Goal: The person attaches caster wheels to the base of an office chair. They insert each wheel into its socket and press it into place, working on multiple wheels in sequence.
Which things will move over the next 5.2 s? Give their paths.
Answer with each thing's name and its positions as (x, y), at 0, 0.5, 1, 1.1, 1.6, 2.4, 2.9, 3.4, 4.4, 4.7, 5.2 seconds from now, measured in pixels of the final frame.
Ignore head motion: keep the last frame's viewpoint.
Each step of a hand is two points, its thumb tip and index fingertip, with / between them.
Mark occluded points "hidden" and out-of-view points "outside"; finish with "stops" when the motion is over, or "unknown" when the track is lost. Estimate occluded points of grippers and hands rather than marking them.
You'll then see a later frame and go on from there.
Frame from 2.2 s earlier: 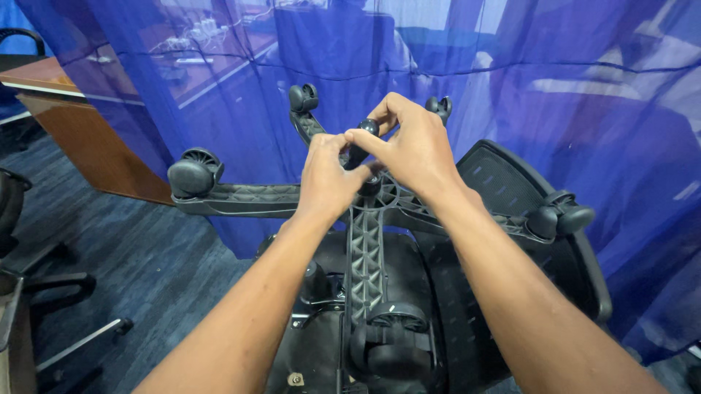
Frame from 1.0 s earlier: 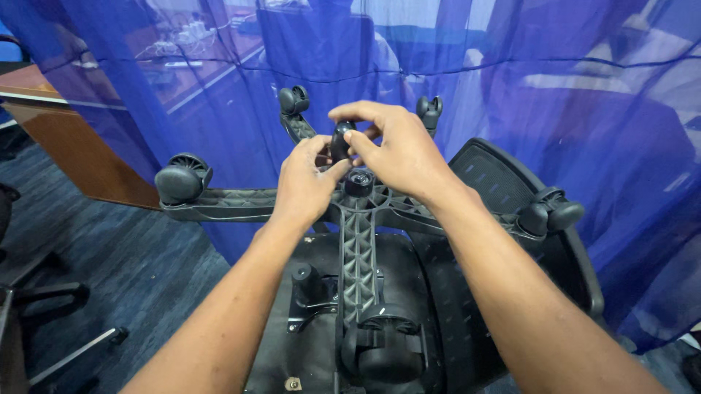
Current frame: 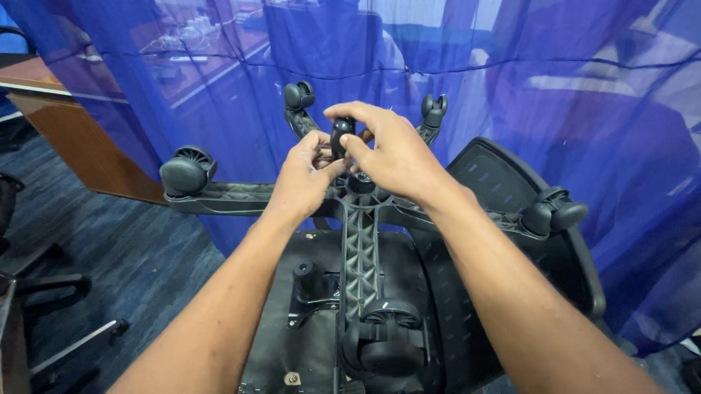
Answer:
left hand: (352, 159)/(343, 148) (349, 170)/(341, 152) (341, 165)/(337, 144) (342, 165)/(334, 144) (342, 166)/(334, 148) (343, 157)/(331, 139) (340, 156)/(332, 142) (348, 159)/(331, 146) (353, 163)/(331, 149) (354, 163)/(338, 140) (354, 161)/(342, 138)
right hand: (345, 142)/(331, 118) (351, 134)/(334, 107) (336, 138)/(328, 105) (341, 135)/(321, 120) (335, 142)/(334, 116) (339, 136)/(330, 113) (333, 131)/(319, 116) (335, 138)/(347, 122) (329, 138)/(334, 117) (335, 140)/(344, 112) (337, 129)/(360, 129)

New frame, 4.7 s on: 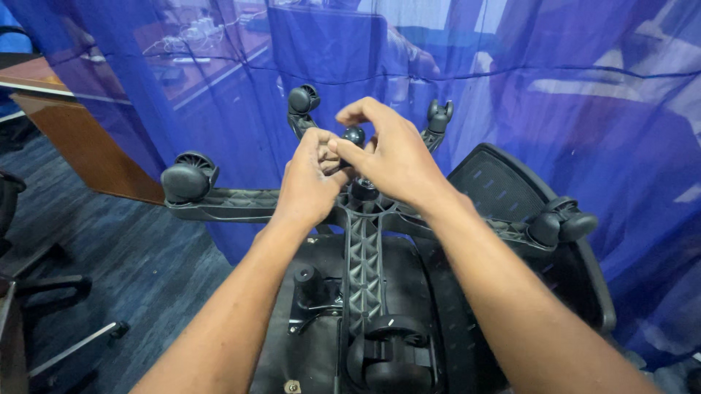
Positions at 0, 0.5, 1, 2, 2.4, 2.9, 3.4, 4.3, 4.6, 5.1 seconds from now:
left hand: (355, 168)/(339, 145) (355, 166)/(343, 143) (363, 165)/(337, 140) (360, 154)/(350, 129) (358, 159)/(346, 140) (362, 162)/(346, 141) (369, 166)/(349, 144) (360, 157)/(351, 137) (364, 160)/(344, 143) (367, 164)/(341, 139)
right hand: (336, 146)/(346, 117) (338, 135)/(362, 134) (342, 141)/(350, 129) (351, 134)/(340, 121) (342, 138)/(356, 127) (331, 138)/(362, 134) (343, 136)/(359, 128) (352, 132)/(343, 115) (340, 127)/(359, 118) (334, 131)/(363, 128)

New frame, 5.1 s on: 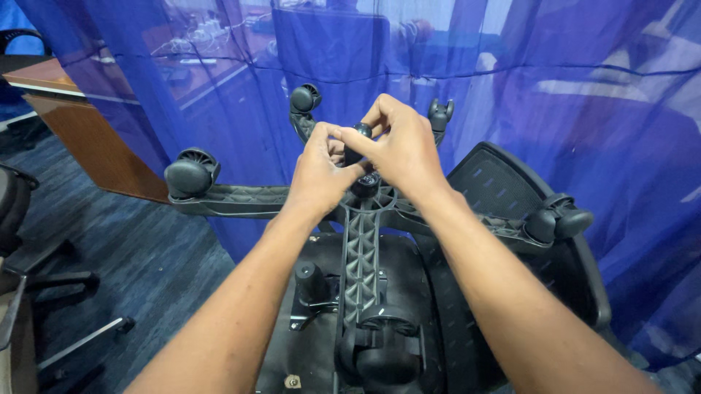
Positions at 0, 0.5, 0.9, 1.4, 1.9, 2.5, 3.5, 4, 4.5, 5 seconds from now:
black-handled screwdriver: (356, 144) (353, 144) (352, 143) (353, 142) (345, 137) (347, 141) (319, 139) (332, 129) (303, 158) (282, 176)
left hand: (372, 165)/(347, 140) (360, 168)/(346, 139) (363, 159)/(350, 143) (368, 158)/(344, 139) (359, 152)/(345, 137) (360, 161)/(343, 142) (328, 162)/(321, 139) (328, 158)/(326, 136) (279, 181)/(281, 156) (255, 196)/(274, 169)
right hand: (341, 132)/(369, 129) (347, 134)/(351, 123) (351, 132)/(347, 110) (345, 136)/(354, 121) (347, 130)/(338, 117) (336, 127)/(360, 125) (316, 129)/(325, 130) (336, 119)/(341, 106) (337, 155)/(338, 141) (315, 181)/(310, 161)

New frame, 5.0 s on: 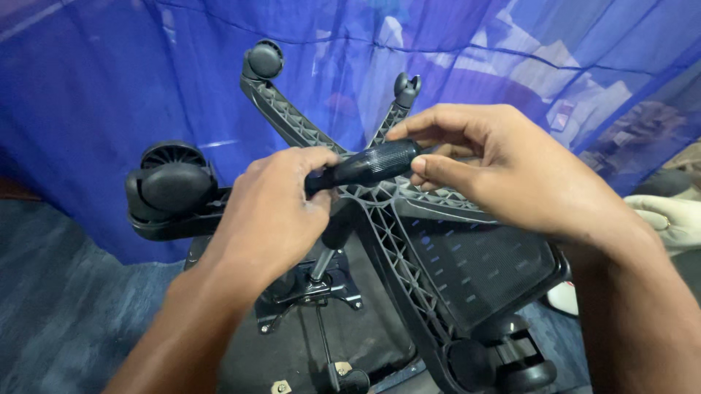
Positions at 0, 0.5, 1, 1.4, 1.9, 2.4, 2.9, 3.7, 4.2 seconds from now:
black-handled screwdriver: (367, 165) (361, 190) (350, 213) (334, 225) (326, 202) (343, 210) (339, 220) (333, 223) (318, 223)
left hand: (330, 193)/(342, 156) (326, 216)/(335, 173) (328, 237)/(322, 202) (305, 242)/(305, 207) (291, 224)/(286, 192) (305, 228)/(297, 194) (306, 231)/(307, 201) (298, 239)/(297, 206) (288, 238)/(277, 203)
right hand: (429, 172)/(402, 147) (409, 195)/(391, 171) (377, 232)/(370, 201) (367, 221)/(364, 255) (356, 212)/(351, 222) (382, 242)/(374, 195) (372, 216)/(362, 215) (344, 249)/(347, 217) (347, 223)/(353, 240)

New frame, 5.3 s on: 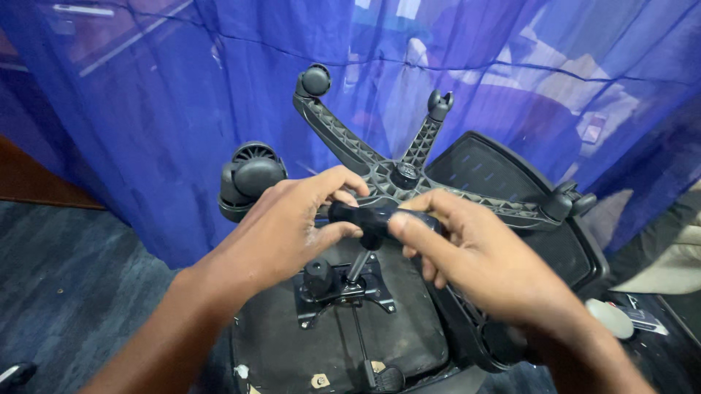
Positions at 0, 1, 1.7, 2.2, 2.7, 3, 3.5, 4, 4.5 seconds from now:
black-handled screwdriver: (379, 218) (382, 219) (375, 211) (376, 211) (377, 208) (389, 196) (380, 197) (376, 207) (371, 200)
left hand: (354, 235)/(358, 192) (357, 232)/(362, 196) (347, 229)/(361, 197) (352, 225)/(351, 193) (347, 219)/(355, 195) (361, 217)/(351, 188) (359, 226)/(357, 184) (358, 225)/(349, 190) (346, 216)/(342, 184)
right hand: (405, 231)/(400, 234) (404, 227)/(398, 227) (400, 211)/(401, 234) (398, 204)/(400, 235) (402, 201)/(392, 222) (410, 209)/(406, 207) (410, 192)/(417, 222) (399, 200)/(398, 225) (389, 201)/(398, 226)

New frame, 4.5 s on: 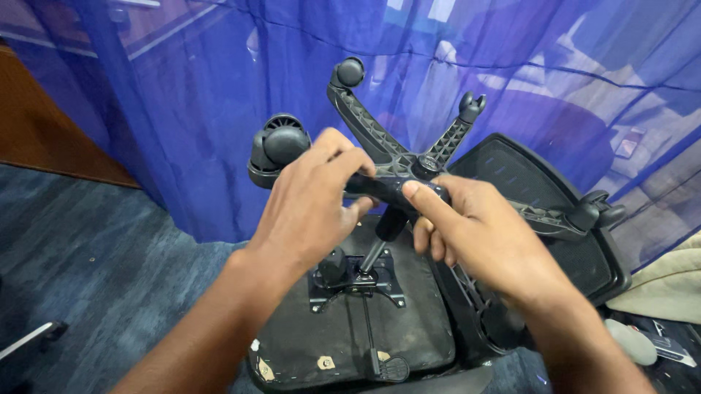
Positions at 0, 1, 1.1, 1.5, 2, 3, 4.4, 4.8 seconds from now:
black-handled screwdriver: (392, 190) (389, 187) (388, 185) (390, 184) (393, 188) (392, 163) (380, 174) (392, 167)
left hand: (367, 204)/(365, 172) (365, 197)/(363, 169) (363, 198)/(362, 163) (365, 204)/(362, 168) (371, 214)/(375, 173) (352, 180)/(368, 163) (346, 183)/(366, 162) (359, 179)/(369, 156)
right hand: (410, 192)/(417, 219) (411, 179)/(414, 209) (417, 179)/(413, 202) (409, 170)/(409, 204) (411, 188)/(412, 211) (385, 193)/(401, 158) (396, 168)/(414, 205) (400, 175)/(398, 163)

